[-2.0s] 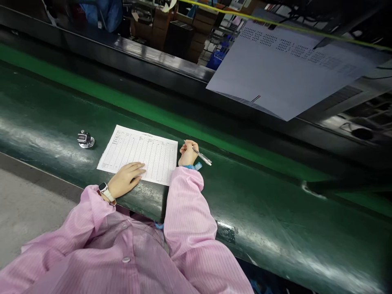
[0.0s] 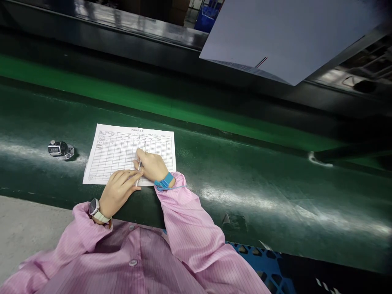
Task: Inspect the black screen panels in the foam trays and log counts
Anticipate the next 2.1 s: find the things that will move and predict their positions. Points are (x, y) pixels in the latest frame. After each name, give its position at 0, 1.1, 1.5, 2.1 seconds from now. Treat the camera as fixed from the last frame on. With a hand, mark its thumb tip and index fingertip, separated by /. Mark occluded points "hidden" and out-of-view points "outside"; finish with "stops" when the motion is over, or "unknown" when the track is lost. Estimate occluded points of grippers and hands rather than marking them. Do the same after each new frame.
white pen: (140, 167) (141, 168) (140, 167) (163, 152)
right hand: (136, 160)/(137, 158) (137, 160)/(138, 160) (136, 160)/(137, 160) (155, 141)/(157, 135)

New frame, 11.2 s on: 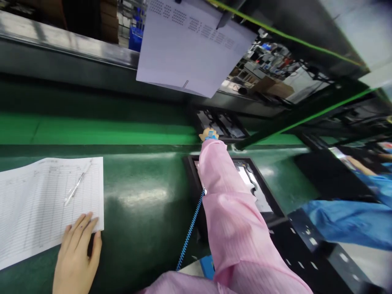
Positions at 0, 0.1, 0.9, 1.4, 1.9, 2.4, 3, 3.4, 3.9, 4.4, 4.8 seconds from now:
paper log sheet: (46, 206) (46, 206) (46, 206) (46, 206) (46, 206) (46, 206) (49, 206) (34, 219) (2, 229) stops
black foam tray with two screen panels: (244, 184) (244, 184) (244, 184) (244, 184) (250, 200) (252, 238) stops
black foam tray with two screen panels: (220, 124) (219, 124) (151, 140) (123, 173) (114, 176) (160, 197) (169, 181) (161, 191) (146, 207) stops
left hand: (97, 237)/(98, 223) (89, 243)/(93, 230) (91, 218)/(101, 201) (114, 214)/(102, 200) (90, 231)/(81, 205) (99, 289)/(102, 230) (107, 195)/(100, 192) (28, 240)/(28, 240) outside outside outside
right hand: (197, 135)/(203, 131) (197, 135)/(203, 131) (126, 171)/(128, 165) (186, 224)/(197, 207) (201, 212)/(205, 201) (194, 218)/(177, 204) (193, 222)/(184, 208) (174, 235)/(170, 218) (152, 268)/(150, 265) (163, 277)/(160, 273) outside

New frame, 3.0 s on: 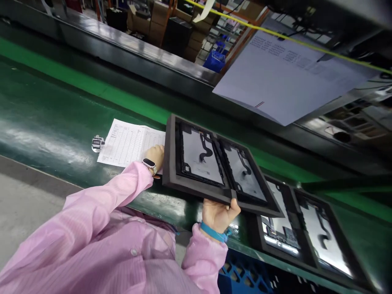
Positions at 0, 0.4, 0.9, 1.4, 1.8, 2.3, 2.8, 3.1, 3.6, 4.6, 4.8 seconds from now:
paper log sheet: (132, 145) (129, 145) (125, 137) stops
metal tally counter: (98, 144) (98, 144) (95, 139) (94, 142) (95, 143) (94, 142) (93, 142) (93, 142) (93, 141) (136, 155) (137, 155)
black foam tray with two screen panels: (219, 166) (209, 169) (195, 173) stops
left hand: (167, 155)/(163, 152) (127, 152)/(123, 154) (110, 146)/(106, 138) (101, 145)/(97, 135) (101, 146)/(98, 136) (101, 147)/(95, 136) (100, 147)/(94, 136) (100, 146)/(94, 136) (103, 146)/(91, 132) (144, 165)/(142, 146) (144, 165)/(142, 147)
right hand: (234, 197)/(227, 187) (212, 199)/(211, 189) (190, 206)/(187, 206) (201, 209)/(195, 211) (132, 187)/(129, 176) (114, 168)/(125, 155) (111, 168)/(123, 154) (110, 168)/(122, 153) (115, 161)/(117, 151) (145, 154)/(141, 162) (144, 153)/(143, 164)

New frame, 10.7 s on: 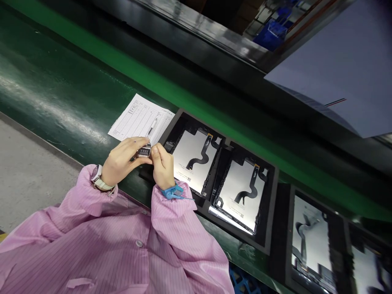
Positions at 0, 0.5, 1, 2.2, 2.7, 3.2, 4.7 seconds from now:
white pen: (152, 127) (152, 127) (152, 127) (145, 138) (155, 140) (141, 188) (155, 173)
metal tally counter: (145, 151) (146, 152) (148, 152) (91, 116) stops
left hand: (152, 163)/(150, 142) (153, 162)/(153, 143) (154, 162)/(155, 144) (128, 141)/(128, 127) (137, 153)/(136, 155) (152, 164)/(149, 162) (141, 155)/(148, 148)
right hand: (153, 146)/(153, 159) (155, 145)/(154, 160) (157, 143)/(155, 160) (144, 129)/(144, 127) (151, 139)/(150, 138) (131, 196)/(132, 187) (139, 172)/(144, 178)

